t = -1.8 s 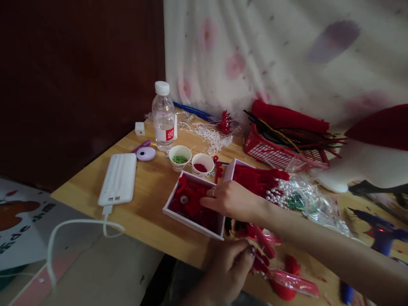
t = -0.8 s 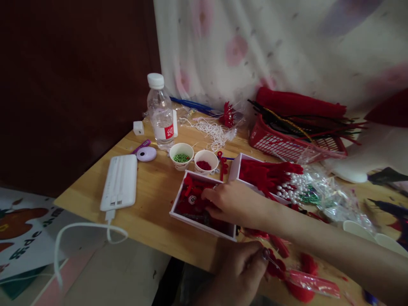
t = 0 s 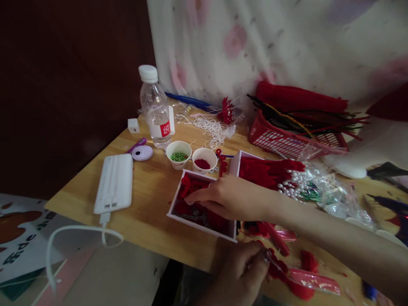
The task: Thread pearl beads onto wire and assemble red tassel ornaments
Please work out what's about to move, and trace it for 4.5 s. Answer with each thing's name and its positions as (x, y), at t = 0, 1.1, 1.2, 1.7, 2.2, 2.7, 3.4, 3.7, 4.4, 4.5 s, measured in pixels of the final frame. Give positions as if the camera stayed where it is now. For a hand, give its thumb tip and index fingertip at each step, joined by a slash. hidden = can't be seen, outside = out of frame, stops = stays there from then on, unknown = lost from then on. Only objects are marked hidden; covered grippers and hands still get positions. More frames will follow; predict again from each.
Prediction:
red tassel ornament with pearl beads and cord: (288, 274) (290, 276) (290, 277) (287, 273) (323, 283) (322, 287) (334, 293) (344, 298) (352, 290) (353, 291)
small red velvet flower piece: hidden (210, 198) (227, 200) (347, 284) (377, 301) (388, 297) (372, 293) (365, 289) (354, 275) (353, 276)
left hand: (266, 250)/(273, 271) (269, 249)/(274, 276) (268, 248)/(271, 276) (271, 250)/(261, 247) (309, 252)/(287, 242) (317, 255)/(299, 250) (332, 261)/(314, 268) (345, 262)/(332, 277) (344, 256)/(335, 271) (343, 256)/(336, 272)
right hand: (201, 200)/(188, 201) (218, 196)/(220, 199) (237, 201)/(238, 202) (382, 297)/(353, 291) (398, 296)/(376, 305) outside/(383, 298) (398, 293)/(363, 293) (381, 283)/(358, 286) (361, 285)/(375, 277) (357, 283)/(374, 276)

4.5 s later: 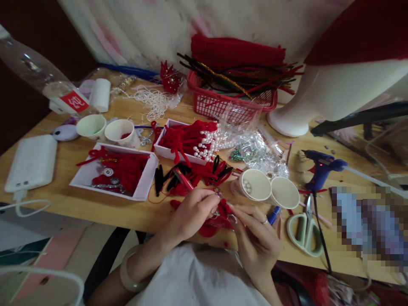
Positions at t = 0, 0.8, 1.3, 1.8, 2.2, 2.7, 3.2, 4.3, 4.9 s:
red tassel ornament with pearl beads and cord: (214, 221) (221, 224) (226, 228) (235, 229) (231, 226) (232, 227) (233, 227) (221, 233) (218, 234)
small red velvet flower piece: (224, 211) (225, 217) (226, 221) (230, 233) (233, 252) (238, 260) (243, 255) (230, 220) (226, 222)
left hand: (220, 198)/(208, 210) (220, 205)/(206, 220) (221, 212)/(208, 233) (227, 225)/(210, 243) (221, 240)/(210, 254) (227, 244)/(212, 260) (229, 246)/(215, 259) (227, 213)/(219, 226) (228, 214)/(219, 226)
right hand: (234, 217)/(229, 207) (227, 225)/(227, 214) (236, 238)/(241, 215) (221, 240)/(231, 227) (225, 264)/(229, 250) (229, 263)/(231, 255) (232, 261)/(231, 255) (234, 214)/(222, 230) (226, 210)/(219, 233)

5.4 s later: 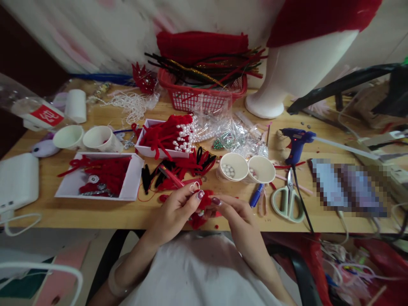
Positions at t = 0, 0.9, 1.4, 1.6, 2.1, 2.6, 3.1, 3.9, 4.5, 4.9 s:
small red velvet flower piece: (207, 201) (204, 200) (205, 200) (205, 199) (203, 204) (206, 200) (213, 191) hidden hidden hidden
left hand: (202, 192)/(202, 203) (203, 187)/(195, 202) (208, 198)/(203, 207) (205, 195)/(199, 205) (199, 201)/(188, 215) (201, 194)/(195, 200) (215, 192)/(212, 193) unknown
right hand: (213, 196)/(203, 205) (206, 201)/(199, 214) (209, 198)/(196, 212) (208, 199)/(195, 213) (206, 206)/(192, 216) (216, 204)/(202, 208) (213, 199)/(209, 183) unknown

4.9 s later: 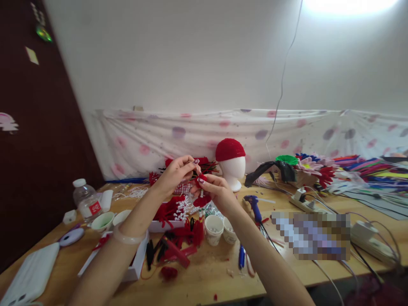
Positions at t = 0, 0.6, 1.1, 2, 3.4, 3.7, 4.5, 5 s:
red tassel ornament with pearl beads and cord: (201, 209) (200, 216) (204, 234) (193, 226) (199, 233) stops
small red velvet flower piece: (200, 179) (198, 189) (202, 201) (192, 209) (198, 216) (198, 218) (199, 225) (199, 223)
left hand: (201, 163)/(196, 170) (201, 171)/(196, 178) (184, 186)/(170, 180) (190, 208)/(191, 210) (191, 220)/(193, 220) (198, 221)/(195, 220) (200, 228)/(192, 232) (199, 225)/(193, 223)
right hand: (198, 180)/(193, 183) (193, 194)/(193, 196) (199, 204)/(197, 211) (194, 210)/(194, 210) (201, 218)/(202, 219) (202, 218)/(202, 221) (204, 225)/(204, 231) (207, 227)/(213, 225)

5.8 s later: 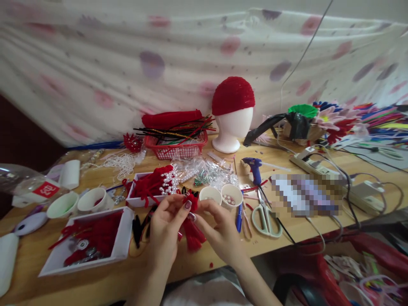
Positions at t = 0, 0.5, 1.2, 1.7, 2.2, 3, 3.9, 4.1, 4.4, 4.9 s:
red tassel ornament with pearl beads and cord: (193, 228) (192, 235) (191, 237) (187, 233) (188, 231) (189, 242) (192, 215) (193, 217) (204, 227) (191, 213)
small red velvet flower piece: (192, 202) (190, 212) (191, 214) (183, 208) (184, 202) (190, 198) (194, 171) (201, 165) (202, 152) (185, 137)
left hand: (192, 202)/(183, 199) (194, 213)/(194, 216) (194, 216)/(195, 216) (185, 208)/(185, 207) (185, 200)/(187, 205) (195, 190)/(191, 201) (210, 168)/(198, 168) (221, 159)/(202, 160) (225, 144)/(205, 148) (201, 125)/(188, 125)
right hand: (193, 214)/(191, 213) (194, 220)/(190, 221) (201, 221)/(193, 226) (189, 225)/(183, 220) (187, 219)/(184, 217) (194, 212)/(191, 205) (206, 207)/(208, 187) (193, 215)/(198, 176) (189, 222)/(190, 185) (183, 237)/(189, 192)

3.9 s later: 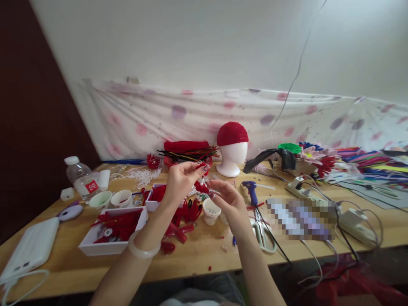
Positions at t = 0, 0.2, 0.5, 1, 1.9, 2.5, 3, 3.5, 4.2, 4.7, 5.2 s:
red tassel ornament with pearl beads and cord: (201, 194) (201, 194) (207, 197) (200, 193) (201, 210) (200, 210) (200, 210) (201, 209) (206, 210) (210, 221) (213, 225)
small red velvet flower piece: (204, 168) (208, 163) (209, 156) (201, 151) (204, 178) (202, 201) (202, 201) (202, 203) hidden hidden hidden
left hand: (212, 166)/(206, 169) (217, 159)/(208, 162) (219, 152)/(211, 156) (209, 145)/(202, 146) (210, 177)/(204, 174) (205, 188)/(205, 191) (204, 188)/(200, 195) (204, 188)/(200, 193) (207, 181)/(199, 183) (197, 172)/(190, 171) (194, 179)/(191, 180)
right hand: (209, 193)/(211, 184) (201, 194)/(205, 176) (200, 193)/(200, 179) (195, 203)/(198, 186) (202, 210)/(202, 199) (207, 202)/(204, 202) (203, 199)/(200, 205) (203, 202)/(205, 210) (206, 211)/(211, 223) (210, 224)/(215, 234) (213, 226)/(215, 237)

